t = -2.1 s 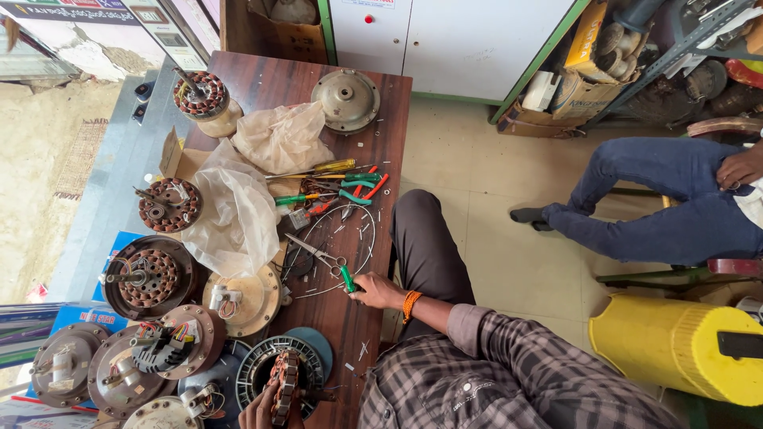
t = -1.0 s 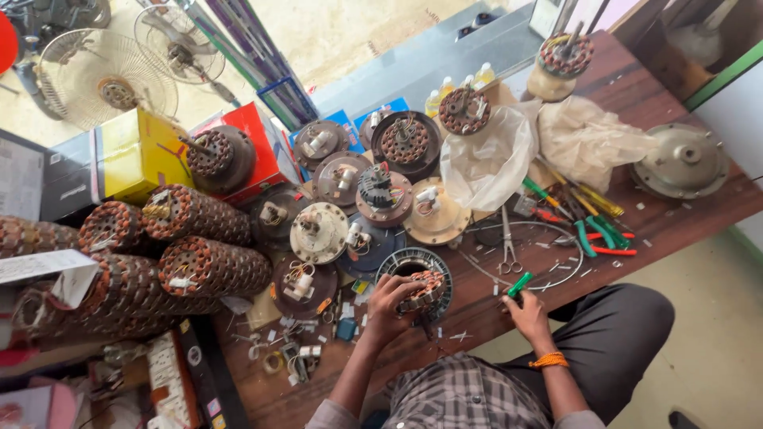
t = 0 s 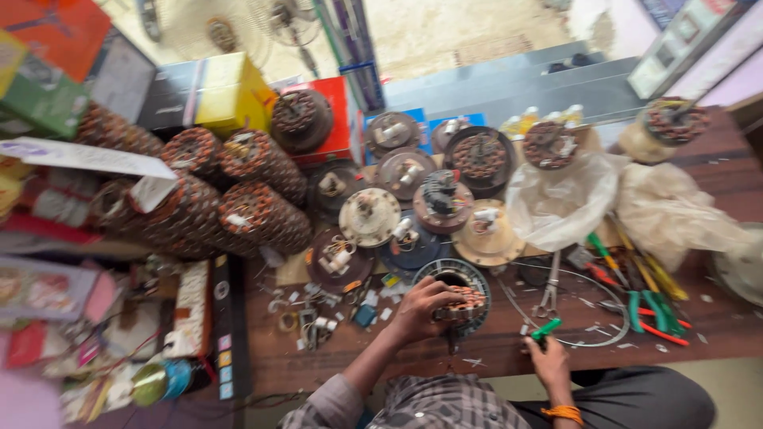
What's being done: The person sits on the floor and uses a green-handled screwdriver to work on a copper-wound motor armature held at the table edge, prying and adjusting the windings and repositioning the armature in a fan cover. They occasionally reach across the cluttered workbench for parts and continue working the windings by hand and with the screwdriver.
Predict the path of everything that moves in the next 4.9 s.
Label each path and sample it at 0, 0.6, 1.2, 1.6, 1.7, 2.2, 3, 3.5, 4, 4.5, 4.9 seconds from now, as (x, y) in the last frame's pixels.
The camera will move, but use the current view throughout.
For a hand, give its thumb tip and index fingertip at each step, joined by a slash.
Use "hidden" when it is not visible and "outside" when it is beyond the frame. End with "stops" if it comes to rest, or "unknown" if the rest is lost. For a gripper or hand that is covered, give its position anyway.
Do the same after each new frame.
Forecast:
green-handled screwdriver: (542, 331) (554, 336) (601, 379) (647, 421) (628, 411) (552, 374) (512, 312) (503, 321) (496, 323) (505, 326) (500, 344)
copper-wound motor armature: (457, 305) (457, 306) (462, 307) (460, 305) (460, 305) (454, 320) (450, 316) (448, 319) (447, 315) (452, 310) (450, 310)
left hand: (459, 319)/(468, 297) (459, 321)/(471, 298) (464, 320)/(470, 298) (463, 318)/(471, 296) (463, 319)/(471, 293) (447, 342)/(452, 314) (459, 328)/(459, 301) (461, 331)/(457, 304) (452, 330)/(447, 300) (454, 321)/(457, 296) (455, 322)/(458, 296)
right hand: (517, 321)/(524, 322) (530, 316)/(532, 312) outside/(661, 412) outside/(586, 414) (588, 419)/(577, 398) (527, 376)/(526, 365) (487, 312)/(488, 305) (477, 320)/(480, 313) (471, 321)/(475, 313) (477, 318)/(484, 313) (475, 325)/(481, 321)

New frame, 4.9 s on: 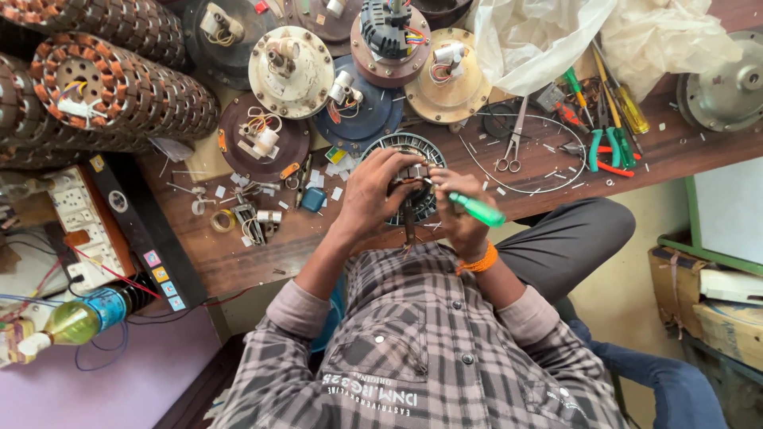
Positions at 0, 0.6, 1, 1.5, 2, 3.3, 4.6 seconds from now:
green-handled screwdriver: (467, 204) (472, 168) (468, 170) (462, 166) (477, 181) (457, 192) (460, 166)
copper-wound motor armature: (410, 174) (407, 174) (410, 173) (408, 172) (404, 190) (403, 182) (399, 173)
left hand: (416, 186)/(419, 157) (418, 185)/(417, 156) (420, 184)/(417, 155) (422, 183)/(418, 154) (416, 201)/(410, 172) (413, 193)/(415, 162) (404, 195)/(389, 139)
right hand: (439, 187)/(446, 182) (442, 172)/(450, 161) (438, 173)/(443, 163) (431, 171)/(436, 162) (444, 183)/(452, 174) (430, 188)/(433, 179) (431, 167)/(434, 158)

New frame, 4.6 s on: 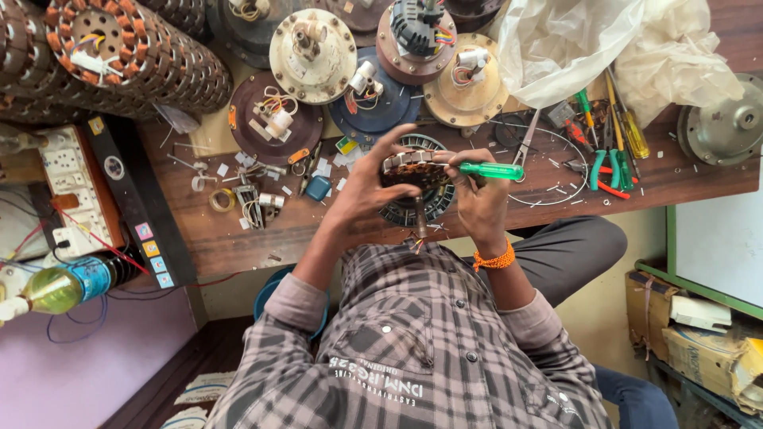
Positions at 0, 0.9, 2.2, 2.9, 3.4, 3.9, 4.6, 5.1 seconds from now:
green-handled screwdriver: (477, 169) (471, 179) (479, 171) (467, 167) (453, 177) (491, 196) (514, 187) (484, 180)
copper-wound motor armature: (415, 169) (413, 174) (412, 175) (413, 177) (411, 175) (416, 191) stops
left hand: (417, 192)/(409, 134) (417, 183)/(425, 155) (418, 183)/(424, 154) (421, 186)/(426, 158) (421, 185)/(423, 160) (421, 209)/(430, 153) (408, 206)/(413, 179) (417, 198)/(427, 165)
right hand: (448, 167)/(452, 159) (443, 178)/(448, 169) (448, 171)/(455, 163) (442, 170)/(443, 163) (432, 176)/(430, 170) (468, 203)/(469, 202) (485, 186)/(491, 179) (454, 183)/(461, 175)

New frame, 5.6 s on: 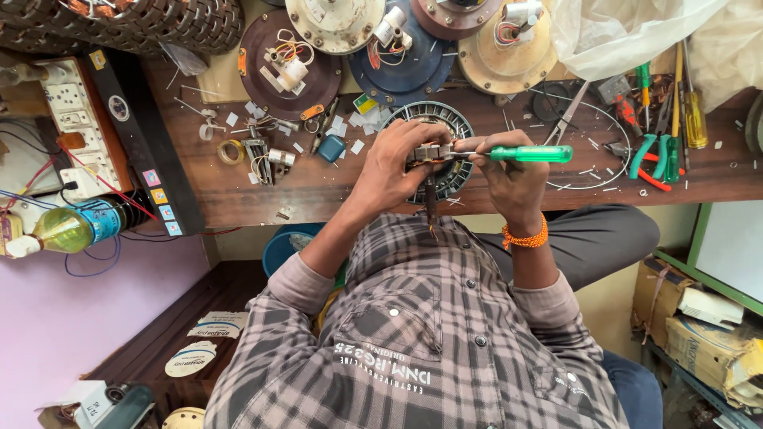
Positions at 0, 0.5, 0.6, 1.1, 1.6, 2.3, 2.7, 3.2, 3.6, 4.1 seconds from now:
green-handled screwdriver: (508, 154) (506, 159) (505, 161) (502, 165) (495, 170) (498, 173) (511, 160) (503, 178) (500, 174) (509, 181)
right hand: (473, 153)/(484, 144) (471, 156)/(482, 148) (470, 157)/(481, 151) (469, 159)/(477, 154) (459, 169)/(466, 161) (462, 159)/(464, 155) (473, 157)/(481, 151) (469, 160)/(473, 160) (467, 163)/(474, 160) (472, 170)/(482, 168)

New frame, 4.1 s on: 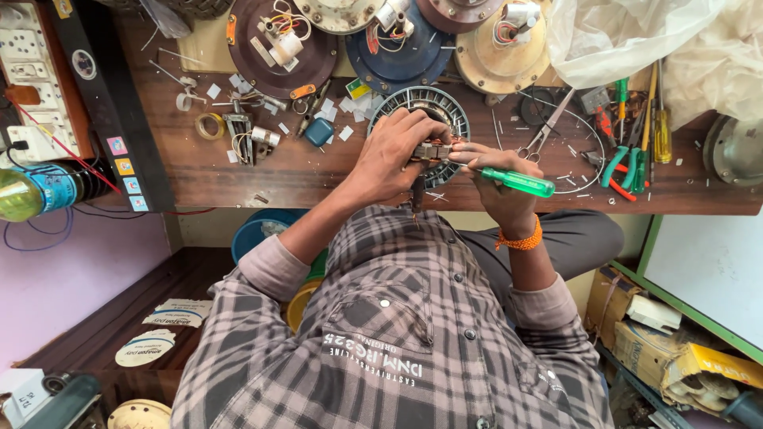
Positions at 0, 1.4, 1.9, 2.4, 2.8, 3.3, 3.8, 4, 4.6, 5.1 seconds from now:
green-handled screwdriver: (498, 176) (500, 147) (503, 180) (501, 181) (478, 194) (502, 155) (515, 165) (507, 176) (497, 153) (526, 160)
copper-wound motor armature: (426, 153) (428, 150) (432, 149) (431, 149) (433, 141) (432, 143) (432, 143) (434, 143) (434, 139) (433, 153)
left hand: (428, 163)/(444, 135) (431, 161)/(447, 133) (436, 160)/(448, 133) (438, 159)/(448, 131) (438, 151)/(450, 123) (442, 152)/(451, 122) (442, 155)/(451, 127) (443, 154)/(451, 127) (441, 150)/(451, 114) (439, 163)/(450, 133)
right hand: (462, 163)/(473, 161) (463, 149)/(475, 143) (464, 161)/(482, 160) (461, 161)/(478, 160) (456, 157)/(465, 161) (464, 150)/(478, 148) (477, 152)/(488, 148) (468, 158)/(479, 155) (460, 147)/(468, 140) (477, 158)/(492, 151)

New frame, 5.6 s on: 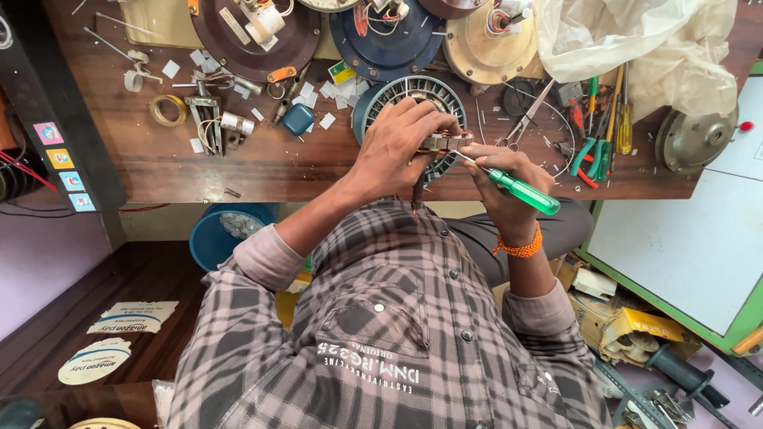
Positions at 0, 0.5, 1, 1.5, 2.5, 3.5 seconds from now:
green-handled screwdriver: (507, 182) (487, 182) (530, 131) (498, 177) (490, 196) (488, 193)
copper-wound motor armature: (435, 143) (435, 144) (434, 143) (433, 150) (421, 152) (428, 130)
left hand: (444, 157)/(453, 126) (437, 153)/(455, 122) (439, 156)/(454, 122) (436, 161)/(451, 128) (432, 181)/(437, 157) (424, 139)/(434, 111)
right hand: (466, 160)/(481, 159) (457, 159)/(466, 157) (480, 139)/(495, 134) (458, 165)/(472, 162) (474, 174)/(473, 171) (492, 198)/(482, 165)

